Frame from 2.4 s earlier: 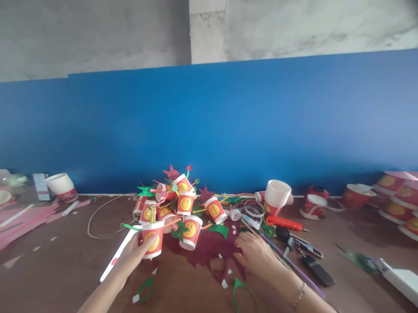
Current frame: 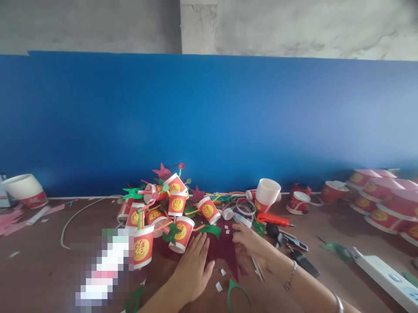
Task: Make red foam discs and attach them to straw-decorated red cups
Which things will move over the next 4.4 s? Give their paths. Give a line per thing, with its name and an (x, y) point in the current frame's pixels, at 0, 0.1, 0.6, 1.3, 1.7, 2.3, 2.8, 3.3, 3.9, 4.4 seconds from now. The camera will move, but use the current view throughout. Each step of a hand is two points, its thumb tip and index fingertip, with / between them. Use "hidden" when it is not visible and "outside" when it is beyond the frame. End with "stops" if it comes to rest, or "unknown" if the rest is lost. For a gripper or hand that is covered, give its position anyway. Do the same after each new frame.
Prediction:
dark red foam sheet: (217, 248) (217, 248) (215, 252) (207, 261) (216, 260) (198, 262) (198, 266) (187, 267) stops
small white tape roll: (227, 213) (227, 213) (227, 213) (227, 213) (227, 213) (227, 213) (227, 213) (227, 213) (231, 229) (231, 264)
left hand: (210, 262)/(212, 240) (210, 262)/(214, 240) (207, 256)/(212, 238) (199, 248)/(207, 234) (213, 264)/(219, 245) outside/(250, 301) (222, 284)/(223, 253) (221, 281)/(228, 254) (222, 290)/(224, 252) (231, 281)/(227, 244)
right hand: (233, 237)/(228, 226) (232, 234)/(229, 230) (233, 254)/(230, 247) (237, 257)/(232, 250) (236, 257)/(234, 250) (236, 247)/(234, 241) (240, 260)/(240, 254) (239, 225)/(237, 227) (232, 233)/(227, 221) (251, 236)/(243, 231)

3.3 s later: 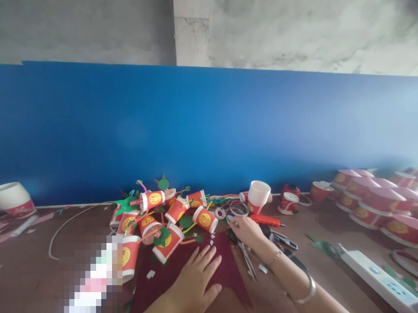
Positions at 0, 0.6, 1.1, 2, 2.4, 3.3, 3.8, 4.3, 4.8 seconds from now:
small white tape roll: (220, 213) (224, 231) (225, 266) stops
left hand: (215, 285)/(221, 257) (216, 294)/(218, 255) (224, 284)/(221, 247) (224, 275)/(219, 249) (221, 269)/(220, 249) (218, 265)/(220, 250) (219, 265)/(221, 251) (212, 256)/(216, 245) (217, 248)/(216, 227)
right hand: (232, 227)/(230, 230) (226, 235)/(221, 224) (244, 238)/(236, 233) (258, 229)/(251, 229) (259, 216)/(259, 226) (237, 225)/(236, 233) (217, 228)/(211, 220) (215, 219)/(213, 215) (227, 221)/(224, 221)

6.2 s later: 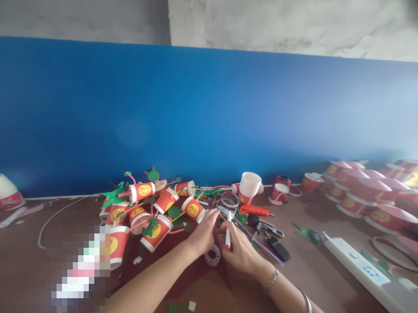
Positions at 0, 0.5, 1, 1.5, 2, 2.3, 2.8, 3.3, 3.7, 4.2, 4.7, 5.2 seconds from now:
white marker with red end: (228, 232) (219, 242) (227, 233) (227, 232) (227, 232) (227, 232) (227, 234) (227, 234) (227, 233) (227, 233) (227, 234) (211, 229)
left hand: (211, 234)/(221, 213) (197, 253)/(208, 235) (210, 269)/(210, 238) (212, 272)/(213, 250) (203, 251)/(209, 245) (202, 256)/(211, 250) (211, 270)/(213, 249) (210, 265)/(213, 245) (212, 270)/(211, 250) (212, 268)/(214, 248) (207, 291)/(217, 261) (215, 289)/(221, 260)
right hand: (225, 244)/(220, 234) (218, 265)/(210, 245) (223, 248)/(218, 233) (225, 245)/(219, 232) (226, 246)/(219, 233) (226, 246)/(219, 233) (227, 247)/(219, 233) (228, 247)/(219, 233) (228, 248)/(219, 233) (227, 248)/(219, 234) (225, 246)/(219, 233) (206, 220)/(208, 235)

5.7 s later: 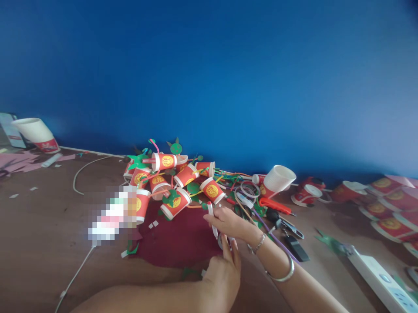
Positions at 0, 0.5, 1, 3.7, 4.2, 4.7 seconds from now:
white marker with red end: (212, 217) (213, 217) (228, 214) (210, 268) (217, 271) (252, 274)
left hand: (226, 264)/(233, 243) (225, 264)/(233, 243) (220, 262)/(231, 242) (233, 241)/(232, 246) (232, 242)/(231, 245) (231, 245)/(231, 247)
right hand: (205, 216)/(212, 228) (206, 213)/(213, 224) (223, 208)/(225, 220) (222, 263)/(210, 248) (228, 276)/(212, 260) (244, 274)/(235, 271)

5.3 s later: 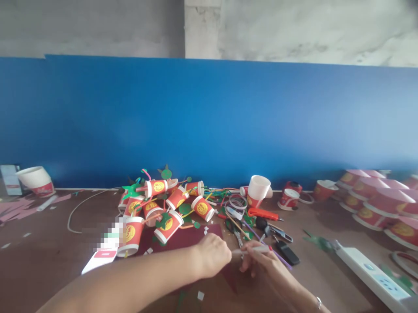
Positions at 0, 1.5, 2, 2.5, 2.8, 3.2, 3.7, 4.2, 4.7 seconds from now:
dark red foam sheet: (184, 240) (184, 240) (184, 240) (184, 240) (184, 240) (184, 240) (184, 240) (184, 240) (177, 247)
white marker with red end: (256, 250) (230, 206) (221, 224) (219, 246) (223, 241) (226, 245) (216, 212) (218, 206) (218, 206)
red marker cap: hidden hidden hidden (197, 226) (202, 235) (205, 243) hidden hidden hidden
black-handled scissors: (236, 233) (236, 233) (236, 233) (236, 233) (236, 233) (236, 233) (236, 233) (237, 243) (234, 239)
left hand: (217, 259)/(219, 262) (209, 251)/(210, 237) (201, 222)/(206, 223) (192, 218)/(199, 225) (198, 223)/(202, 239) (203, 237)/(206, 243) (229, 285)/(227, 247) (212, 266)/(219, 245) (211, 275)/(215, 252)
right hand: (247, 245)/(242, 253) (226, 216)/(221, 206) (214, 229)/(211, 226) (216, 243)/(206, 241) (223, 231)/(213, 238) (225, 229)/(219, 244) (217, 223)/(215, 205) (238, 229)/(227, 231) (241, 230)/(229, 228)

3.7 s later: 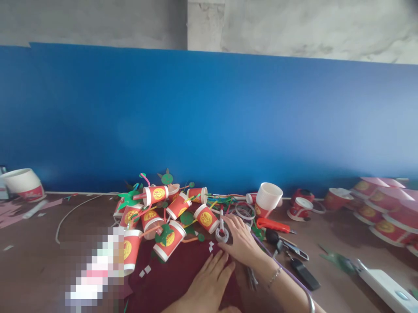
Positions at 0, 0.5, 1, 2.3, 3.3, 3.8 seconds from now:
dark red foam sheet: (180, 275) (180, 275) (182, 281) (187, 300) stops
small white tape roll: (221, 235) (225, 225) (225, 225) (224, 223) (213, 279) (213, 279)
white marker with red end: (221, 223) (224, 215) (224, 215) (209, 237) (223, 237) (248, 224)
black-handled scissors: (251, 272) (250, 266) (245, 259) (246, 269) stops
left hand: outside/(235, 266) (220, 292)/(227, 264) (219, 303)/(222, 273) (208, 254)/(207, 266) (219, 250)/(229, 238) (208, 242)/(219, 240)
right hand: (223, 236)/(220, 215) (247, 244)/(234, 245) (249, 245)/(236, 241) (224, 228)/(223, 218) (219, 231)/(216, 246) (248, 217)/(248, 225)

